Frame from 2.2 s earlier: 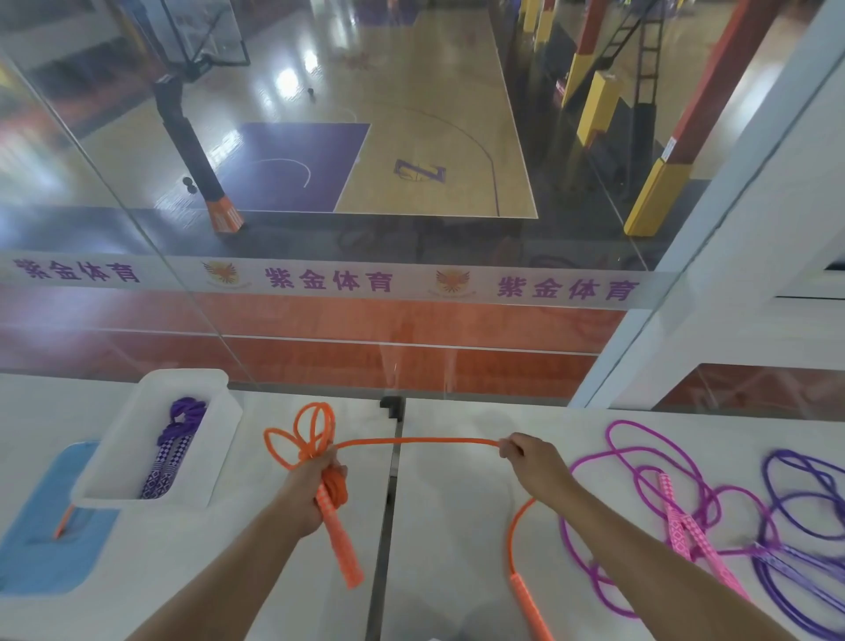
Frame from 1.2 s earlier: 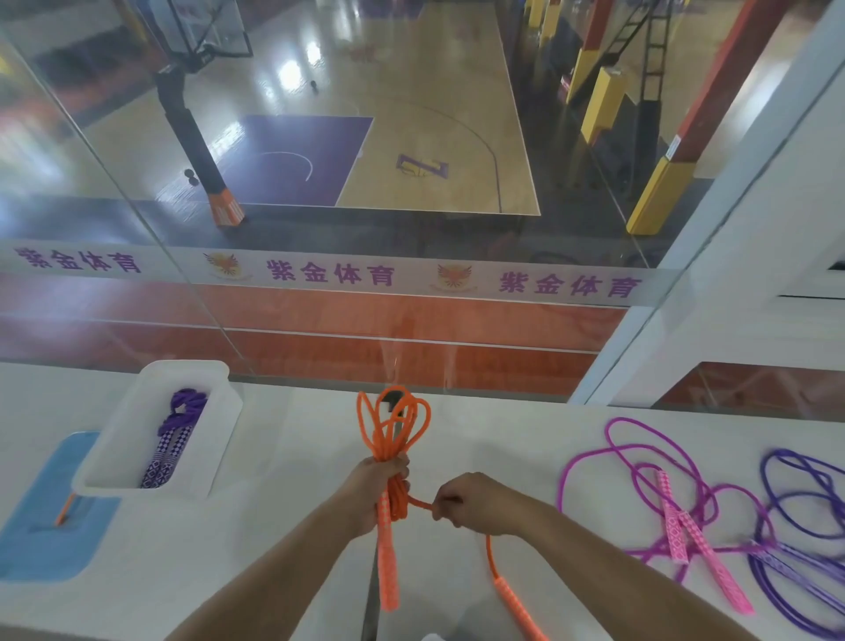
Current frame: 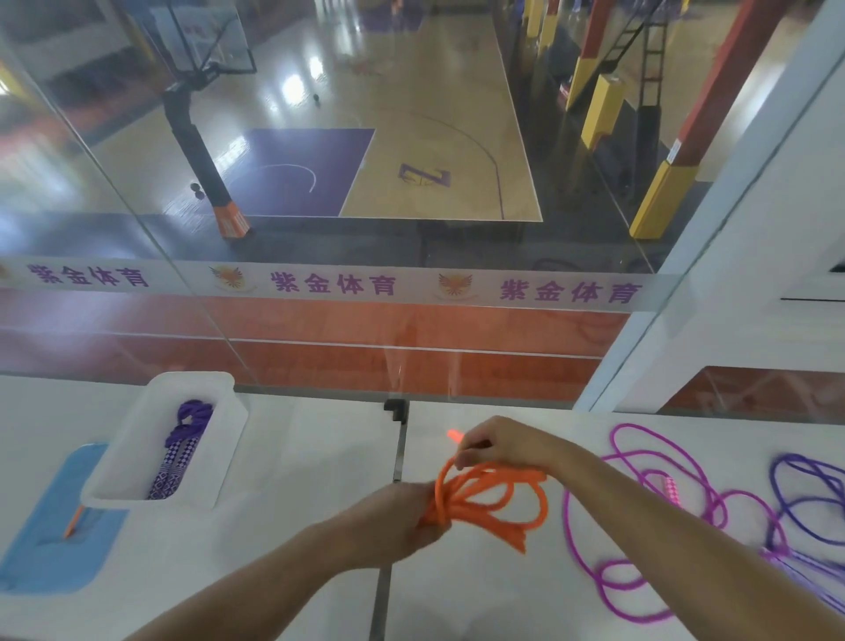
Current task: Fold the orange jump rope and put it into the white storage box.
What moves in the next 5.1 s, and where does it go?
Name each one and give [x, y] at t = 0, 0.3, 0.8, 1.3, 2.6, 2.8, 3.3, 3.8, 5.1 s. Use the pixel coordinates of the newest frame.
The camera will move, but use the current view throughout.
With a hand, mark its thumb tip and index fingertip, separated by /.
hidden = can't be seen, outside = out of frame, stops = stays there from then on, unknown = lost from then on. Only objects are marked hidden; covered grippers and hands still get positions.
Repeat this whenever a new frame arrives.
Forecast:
orange jump rope: [462, 504] [399, 423] [463, 476] [433, 467] [413, 455] [414, 460] [421, 453] [429, 455] [438, 461]
left hand: [446, 518]/[438, 518] [387, 433]/[387, 443] [455, 487]/[455, 486] [413, 467]/[409, 462] [431, 460]/[443, 468] [430, 457]/[441, 469] [432, 480]/[448, 472] [431, 495]/[458, 473] [442, 484]/[446, 479]
right hand: [455, 463]/[455, 466] [454, 468]/[449, 486] [476, 442]/[474, 446] [445, 466]/[457, 468] [437, 472]/[436, 476] [439, 482]/[440, 487] [427, 478]/[435, 478] [428, 464]/[436, 473] [453, 470]/[448, 477]

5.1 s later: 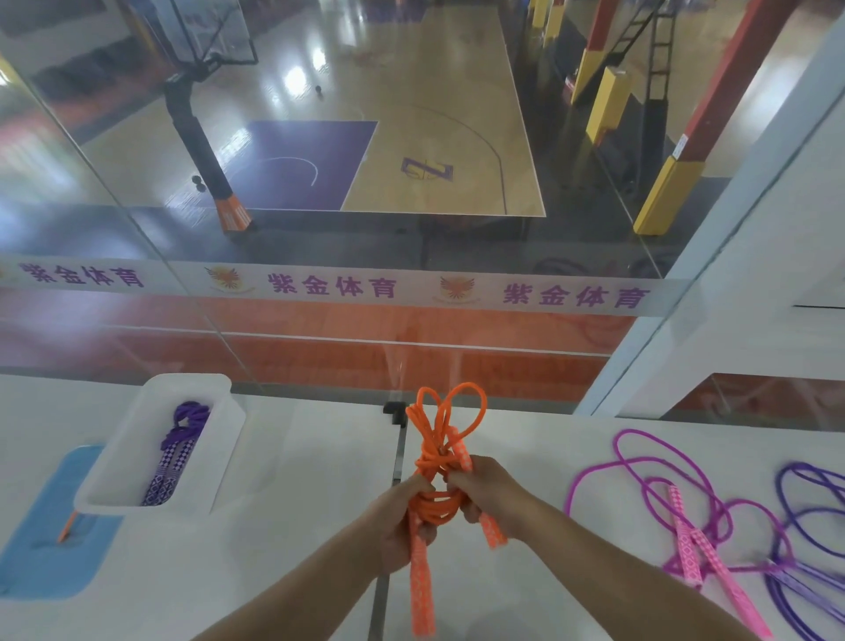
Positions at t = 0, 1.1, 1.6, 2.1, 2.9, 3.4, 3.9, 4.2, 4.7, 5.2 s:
orange jump rope: [437, 473] [445, 476] [442, 477] [449, 493] [455, 487] [445, 487] [445, 488] [441, 492] [442, 498] [416, 493]
left hand: [441, 498]/[446, 492] [439, 507]/[441, 513] [432, 502]/[438, 498] [442, 526]/[449, 520] [465, 518]/[468, 506] [440, 509]/[438, 503] [433, 505]/[430, 502] [435, 515]/[436, 512] [442, 514]/[449, 511] [412, 498]/[421, 500]
right hand: [452, 482]/[448, 489] [450, 498]/[451, 504] [464, 483]/[475, 513] [462, 466]/[461, 481] [484, 451]/[476, 465] [466, 466]/[462, 477] [466, 469]/[463, 466] [456, 472]/[461, 471] [437, 502]/[434, 483] [439, 525]/[439, 470]

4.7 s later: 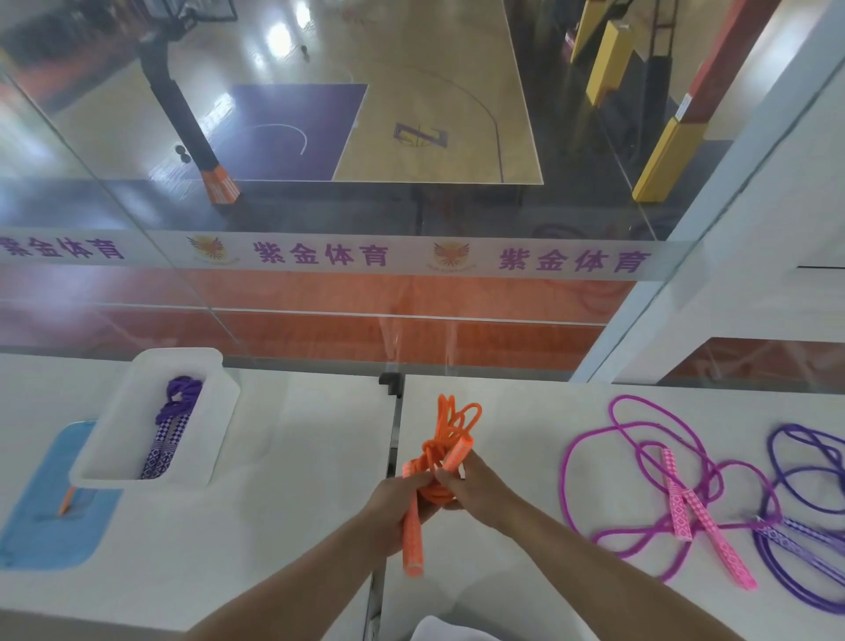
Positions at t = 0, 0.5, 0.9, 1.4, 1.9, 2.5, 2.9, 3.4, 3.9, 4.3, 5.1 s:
orange jump rope: [438, 465] [412, 461] [366, 445] [372, 463] [363, 494] [263, 461] [124, 406] [179, 389] [180, 382] [180, 376] [167, 413]
left hand: [438, 480]/[445, 477] [408, 465]/[418, 467] [358, 453]/[368, 442] [368, 492]/[375, 498] [362, 521]/[351, 516] [236, 466]/[230, 486] [91, 430]/[97, 437] [97, 464]/[119, 430] [171, 389]/[180, 363] [179, 368]/[176, 348] [154, 416]/[183, 391]
right hand: [433, 469]/[430, 451] [435, 491]/[435, 437] [471, 504]/[465, 495] [384, 524]/[380, 524] [349, 526]/[348, 529] [267, 499]/[262, 482] [131, 449]/[140, 436] [169, 437]/[192, 427] [158, 428]/[191, 418] [164, 424]/[172, 425] [175, 428]/[181, 431]

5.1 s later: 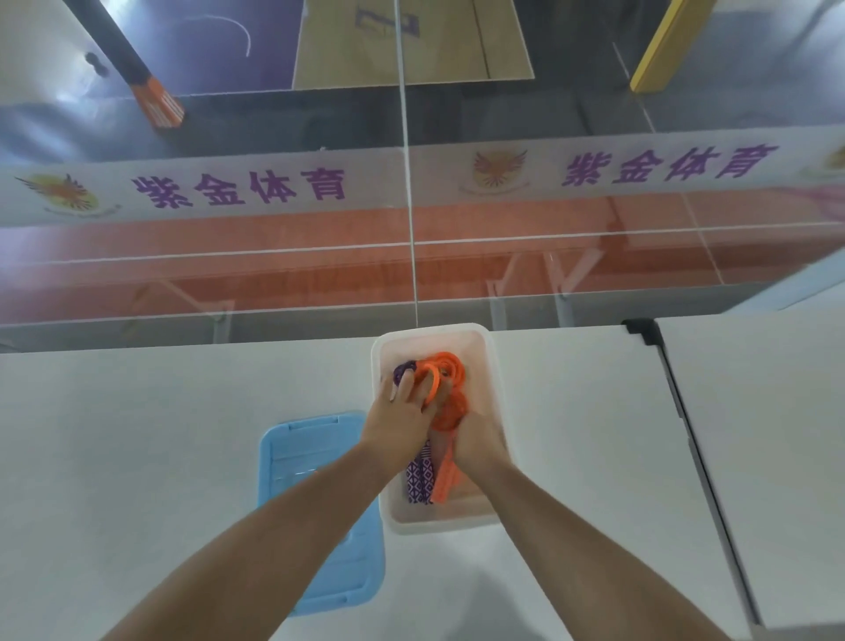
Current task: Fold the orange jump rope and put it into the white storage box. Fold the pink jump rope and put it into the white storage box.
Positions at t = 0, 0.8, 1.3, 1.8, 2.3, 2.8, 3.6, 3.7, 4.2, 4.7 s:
orange jump rope: [448, 410] [449, 403] [450, 394] [459, 397] [462, 401] [462, 401] hidden hidden hidden hidden
left hand: [420, 415]/[443, 377] [434, 439]/[427, 429] [418, 430]/[416, 419] [408, 446]/[409, 442] [522, 463]/[517, 455] outside outside outside outside outside
right hand: [461, 427]/[456, 427] [444, 408]/[440, 402] [448, 439]/[439, 398] [456, 462]/[451, 440] [613, 450]/[614, 463] outside outside outside outside outside

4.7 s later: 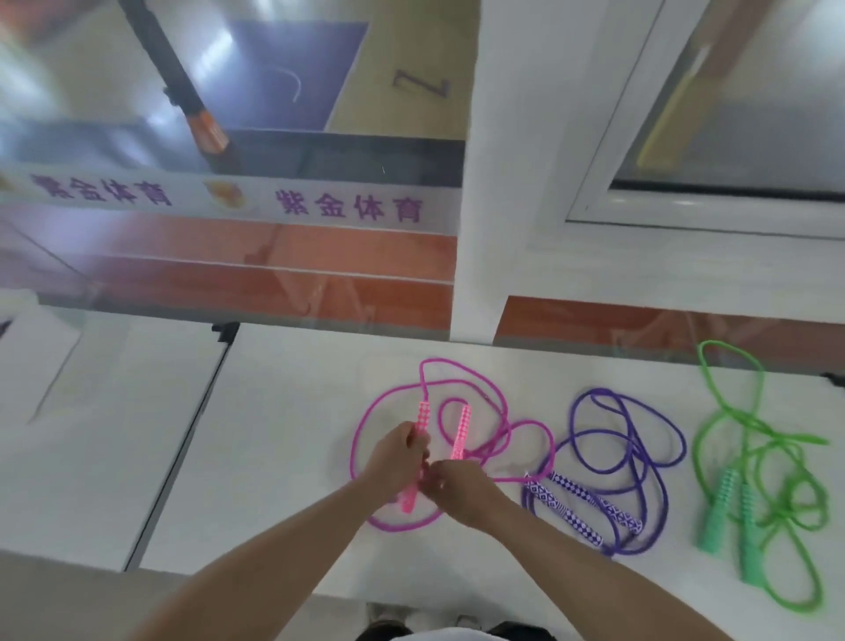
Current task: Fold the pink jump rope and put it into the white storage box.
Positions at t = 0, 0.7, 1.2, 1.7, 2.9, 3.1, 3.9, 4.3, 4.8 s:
pink jump rope: [440, 436] [417, 434] [409, 440] [408, 441] [407, 440] [401, 432] [397, 423] [401, 416] [398, 422]
left hand: [424, 433]/[427, 447] [300, 381]/[313, 371] [367, 409]/[367, 394] [382, 413]/[392, 414] [367, 386]/[378, 400] [348, 389]/[360, 395] [324, 394]/[324, 404] [356, 411]/[363, 423] [380, 408]/[394, 425]
right hand: [427, 478]/[431, 495] [481, 392]/[472, 408] [404, 414]/[389, 399] [412, 414]/[402, 409] [395, 434]/[392, 449] [417, 429]/[416, 440] [467, 395]/[473, 410] [420, 416]/[406, 414] [387, 422]/[386, 437]

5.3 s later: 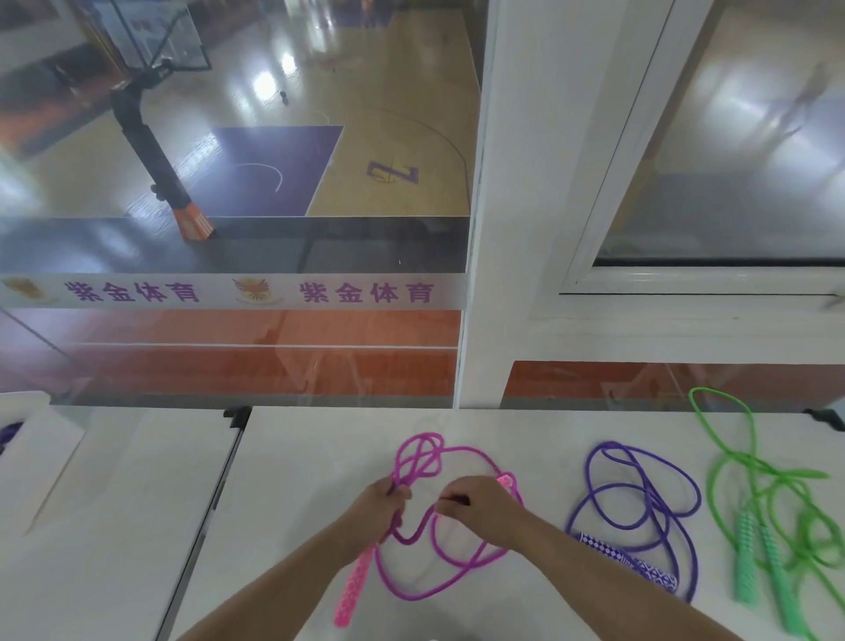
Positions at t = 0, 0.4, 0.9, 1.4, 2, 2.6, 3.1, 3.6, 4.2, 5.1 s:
pink jump rope: [420, 505] [427, 516] [403, 490] [424, 508] [407, 504] [399, 500] [394, 494] [425, 509] [387, 476] [380, 489]
left hand: [402, 489]/[406, 505] [432, 505]/[435, 525] [344, 477]/[351, 489] [414, 485]/[432, 500] [378, 463]/[391, 476] [376, 456]/[386, 469] [370, 453]/[375, 466] [432, 496]/[433, 515] [333, 471]/[337, 477] [361, 461]/[368, 463]
right hand: [435, 505]/[438, 515] [432, 487]/[448, 501] [492, 468]/[486, 484] [423, 490]/[424, 511] [437, 510]/[441, 522] [417, 511]/[417, 528] [439, 501]/[435, 514] [422, 498]/[436, 510] [499, 476]/[495, 492] [438, 519]/[433, 535]

